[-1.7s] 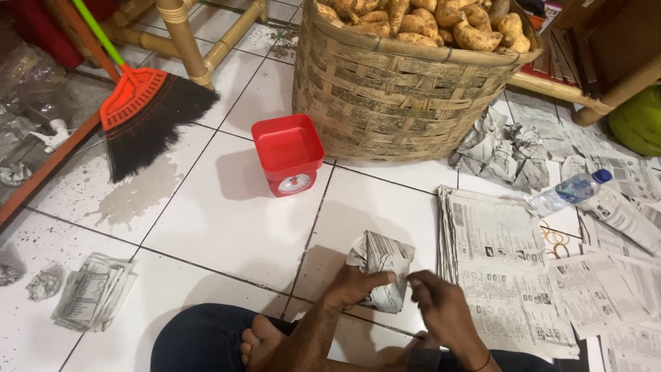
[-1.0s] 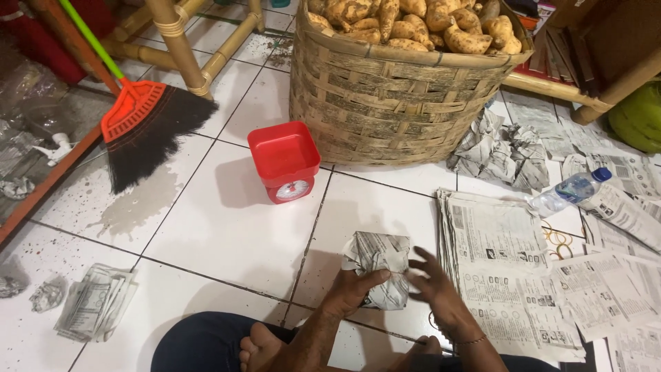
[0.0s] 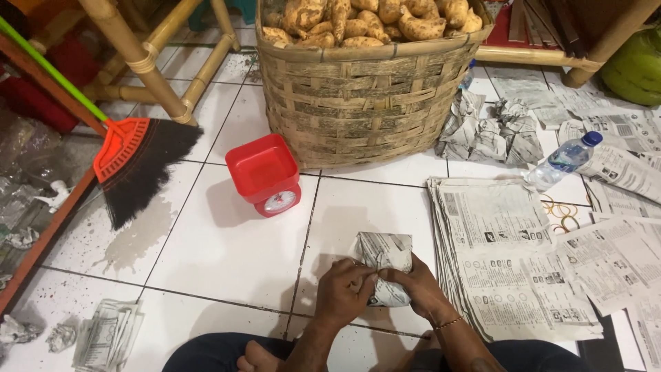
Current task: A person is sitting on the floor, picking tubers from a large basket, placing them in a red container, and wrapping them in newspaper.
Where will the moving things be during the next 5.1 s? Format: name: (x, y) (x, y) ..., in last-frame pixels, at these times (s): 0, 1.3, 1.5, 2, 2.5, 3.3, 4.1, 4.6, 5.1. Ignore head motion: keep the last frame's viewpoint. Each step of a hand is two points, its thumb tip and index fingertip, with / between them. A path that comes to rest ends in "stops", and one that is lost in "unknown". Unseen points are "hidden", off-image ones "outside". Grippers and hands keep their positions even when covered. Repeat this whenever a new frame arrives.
newspaper-wrapped bundle: (384, 269) (386, 277) (386, 277) (387, 279) (380, 269) (378, 264) (471, 201) (520, 135) (515, 134)
left hand: (371, 277)/(372, 270) (358, 276)/(354, 281) (360, 279)/(357, 283) (361, 290)/(362, 285) (365, 284)/(375, 269) (381, 296)/(378, 273) (379, 290)/(359, 263) (385, 291)/(362, 268) (381, 292)/(362, 270)
right hand: (382, 276)/(387, 260) (385, 276)/(388, 272) (388, 276)/(392, 271) (393, 280)/(391, 271) (384, 268)/(383, 259) (377, 274)/(393, 254) (491, 207)/(484, 206) (527, 131)/(533, 143) (521, 119)/(542, 136)

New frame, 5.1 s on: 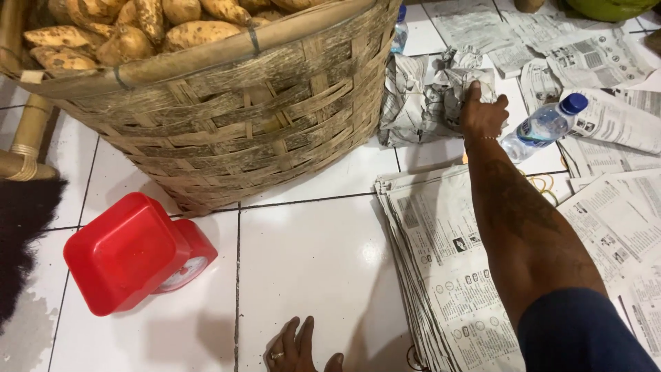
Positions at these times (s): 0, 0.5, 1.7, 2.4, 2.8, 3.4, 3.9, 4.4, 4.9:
newspaper-wrapped bundle: (470, 95) (476, 108) stops
printed newspaper sheet: (470, 263) (470, 263) (496, 261) (500, 264) (502, 264) (503, 261) (501, 260) (480, 270) (360, 301)
left hand: (337, 349)/(311, 321) (338, 349)/(313, 318) (337, 352)/(310, 319) (337, 352)/(310, 319) (337, 352)/(310, 318) (336, 352)/(309, 318) (336, 352)/(309, 318) (340, 347)/(313, 320) (316, 343)/(311, 321)
right hand: (473, 83)/(501, 98) (476, 124)/(477, 132) (431, 271)/(434, 265) (423, 274)/(430, 275) (423, 279)/(430, 277) (428, 278)/(434, 282) (425, 280)/(431, 283) (417, 279)/(412, 274) (363, 309)/(360, 302)

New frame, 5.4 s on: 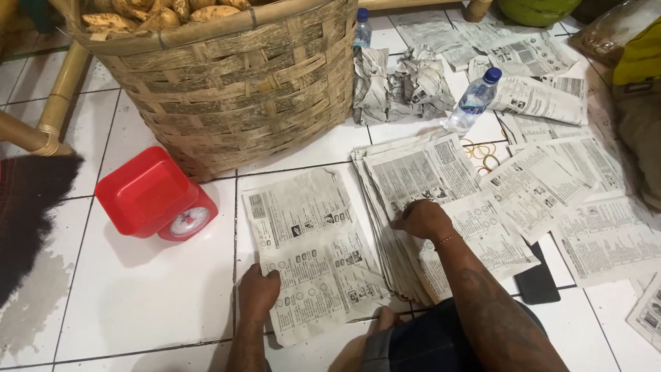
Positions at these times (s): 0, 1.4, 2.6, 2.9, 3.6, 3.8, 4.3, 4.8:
printed newspaper sheet: (312, 248) (314, 249) (314, 248) (314, 248) (304, 254) (294, 260) (277, 258) (269, 255)
printed newspaper sheet: (447, 209) (450, 209) (443, 208) (442, 207) (369, 218) (346, 224) (334, 232) (334, 237)
left hand: (273, 275)/(269, 273) (275, 274)/(259, 264) (275, 274)/(257, 261) (275, 274)/(258, 262) (276, 273)/(267, 268) (277, 272)/(273, 269) (275, 269)/(277, 277) (274, 274)/(276, 288)
right hand: (395, 227)/(406, 224) (397, 237)/(411, 235) (399, 240)/(416, 236) (394, 224)/(417, 234) (335, 235)/(343, 240) (307, 244)/(315, 247) (293, 262)/(296, 260) (294, 266)/(298, 268)

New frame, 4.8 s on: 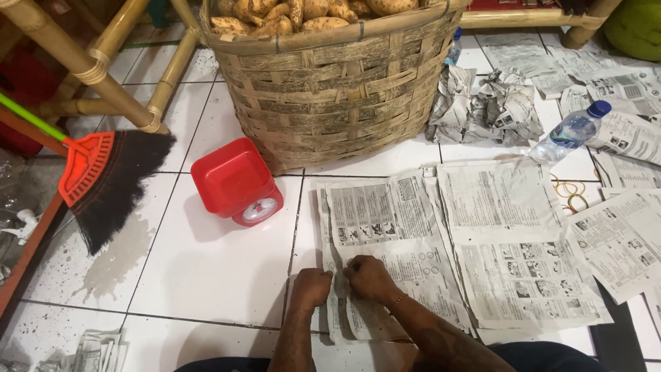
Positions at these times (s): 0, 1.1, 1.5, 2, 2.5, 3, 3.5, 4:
printed newspaper sheet: (325, 256) (366, 257) (366, 258) (369, 259) hidden hidden hidden hidden
printed newspaper sheet: (393, 251) (369, 252) stops
left hand: (328, 276)/(328, 290) (316, 266)/(311, 265) (309, 258)/(313, 267) (312, 259)/(308, 265) (337, 266)/(322, 248) (334, 275)/(323, 249) (337, 266)/(321, 247) (345, 271)/(322, 247)
right hand: (349, 272)/(351, 275) (416, 242)/(426, 247) (418, 247)/(426, 252) (423, 247)/(430, 255) (423, 250)/(431, 258) (342, 275)/(338, 251) (365, 233)/(361, 211) (348, 246)/(349, 221)

